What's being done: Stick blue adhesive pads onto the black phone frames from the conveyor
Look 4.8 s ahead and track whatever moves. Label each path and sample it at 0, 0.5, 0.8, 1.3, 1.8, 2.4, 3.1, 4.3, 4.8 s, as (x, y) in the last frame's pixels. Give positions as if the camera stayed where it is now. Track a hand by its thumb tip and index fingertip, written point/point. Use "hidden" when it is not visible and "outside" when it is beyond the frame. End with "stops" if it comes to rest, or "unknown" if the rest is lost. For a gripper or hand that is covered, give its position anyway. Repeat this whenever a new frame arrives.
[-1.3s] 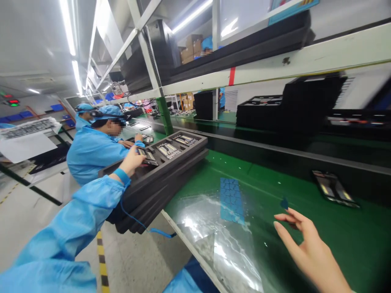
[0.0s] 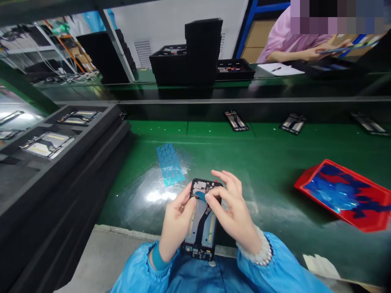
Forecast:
black phone frame: (201, 220) (201, 221) (201, 222) (202, 222) (202, 223) (202, 220) (204, 218) (209, 224) (208, 223)
left hand: (197, 197)/(194, 182) (198, 198)/(194, 183) (197, 199)/(195, 184) (196, 201)/(195, 185) (198, 199)/(201, 189) (196, 198)/(199, 192) (194, 197)/(195, 190) (197, 197)/(196, 181) (205, 204)/(202, 184)
right hand: (209, 195)/(208, 200) (207, 193)/(209, 202) (207, 195)/(207, 203) (206, 195)/(208, 204) (207, 197)/(207, 204) (205, 199)/(204, 204) (204, 199)/(202, 203) (207, 194)/(215, 186) (216, 193)/(223, 177)

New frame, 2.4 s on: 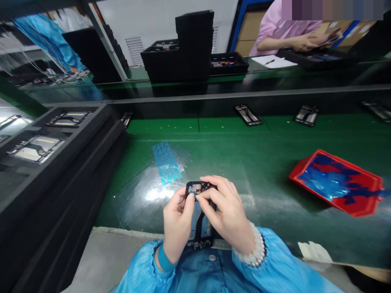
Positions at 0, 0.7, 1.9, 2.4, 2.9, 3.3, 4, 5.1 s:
black phone frame: (199, 216) (200, 214) (206, 219) (206, 219) (206, 219) (206, 219) (203, 214) (204, 211)
small blue adhesive pad: (195, 196) (194, 196) (198, 193) (201, 189) (200, 189) (203, 191) (347, 175) hidden
left hand: (192, 195)/(195, 188) (191, 194)/(191, 187) (194, 193)/(192, 178) (202, 200)/(198, 181) (202, 202)/(197, 183) (204, 203)/(201, 183) (197, 196)/(191, 178) (198, 203)/(196, 189)
right hand: (201, 196)/(201, 200) (200, 195)/(198, 199) (203, 190)/(211, 182) (212, 189)/(218, 173) (201, 196)/(198, 195) (206, 192)/(204, 192) (365, 169)/(363, 179) (210, 212)/(199, 193)

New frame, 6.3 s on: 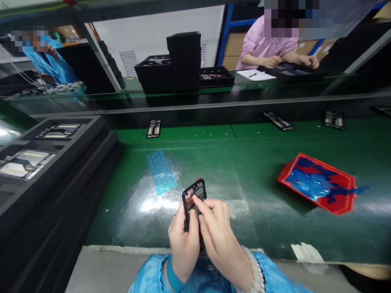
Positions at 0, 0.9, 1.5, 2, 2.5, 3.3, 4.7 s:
black phone frame: (197, 216) (198, 213) (197, 215) (210, 145) (221, 124) (246, 125) (246, 125)
left hand: (192, 210)/(189, 195) (189, 196)/(188, 188) (188, 197)/(181, 198) (160, 193)/(163, 185) (154, 197)/(157, 189) (178, 193)/(172, 176) (176, 188)/(181, 191)
right hand: (203, 220)/(193, 199) (206, 213)/(204, 218) (207, 218)/(201, 213) (213, 143)/(213, 143) (225, 114)/(220, 117) (177, 187)/(174, 183) (180, 192)/(187, 200)

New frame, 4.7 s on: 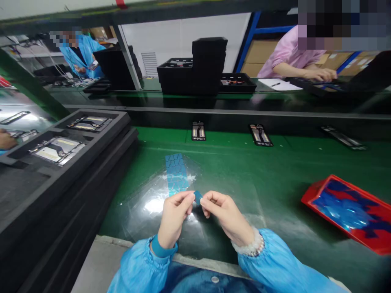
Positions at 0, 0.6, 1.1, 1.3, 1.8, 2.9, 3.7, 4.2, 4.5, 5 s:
black phone frame: (198, 131) (200, 127) (209, 173) (215, 218) (221, 243) (223, 246) (228, 248) (231, 248) (234, 246) (237, 245)
small blue adhesive pad: (197, 197) (212, 120) (230, 162) (247, 205) (212, 213) (212, 217) (213, 219) stops
left hand: (194, 192)/(197, 197) (174, 187)/(165, 176) (187, 185)/(183, 175) (204, 201)/(202, 187) (207, 219)/(202, 198) (210, 223)/(205, 201) (211, 221)/(211, 205) (210, 219)/(213, 211) (210, 218)/(212, 210) (210, 220)/(210, 210)
right hand: (200, 197)/(204, 207) (193, 138)/(206, 128) (214, 193)/(226, 162) (232, 238)/(242, 212) (220, 211)/(220, 220) (218, 215)/(222, 225) (219, 216)/(223, 226) (221, 219)/(226, 230) (222, 218)/(225, 226) (223, 219)/(223, 224)

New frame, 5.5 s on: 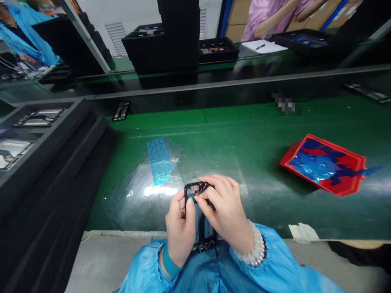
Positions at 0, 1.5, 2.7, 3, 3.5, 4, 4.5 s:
black phone frame: (200, 217) (204, 213) (194, 219) (195, 218) (194, 212) (196, 214) (197, 214)
small blue adhesive pad: (192, 197) (200, 193) hidden hidden (187, 189) hidden hidden
left hand: (189, 199)/(188, 189) (198, 205)/(195, 180) (191, 203)/(187, 179) (190, 202)/(188, 179) (186, 198)/(178, 178) (189, 203)/(184, 180) (190, 200)/(188, 179)
right hand: (200, 196)/(201, 200) (198, 193)/(210, 185) (191, 198)/(191, 197) (193, 193)/(193, 197) (207, 189)/(204, 193) (193, 197)/(190, 195) (196, 192)/(193, 194)

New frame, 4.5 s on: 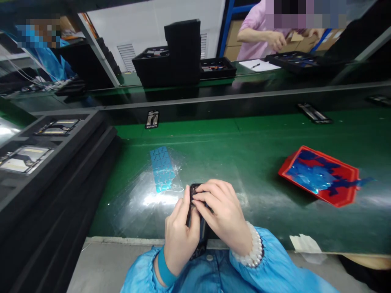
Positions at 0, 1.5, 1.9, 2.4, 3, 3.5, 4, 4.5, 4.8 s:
black phone frame: (198, 221) (209, 209) (206, 210) (209, 215) (204, 212) (203, 214) (205, 216) (197, 205) (190, 196)
left hand: (192, 207)/(190, 186) (195, 186)/(194, 180) (195, 192)/(190, 185) (188, 187)/(191, 190) (191, 194)/(187, 195) (191, 193)/(191, 188) (188, 195)/(193, 181) (184, 186)/(191, 177) (183, 186)/(186, 173)
right hand: (197, 199)/(194, 200) (226, 211)/(222, 196) (216, 222)/(210, 218) (215, 227)/(204, 214) (214, 226)/(203, 214) (213, 227)/(201, 211) (213, 227)/(201, 215) (210, 221)/(198, 204) (205, 215)/(196, 206)

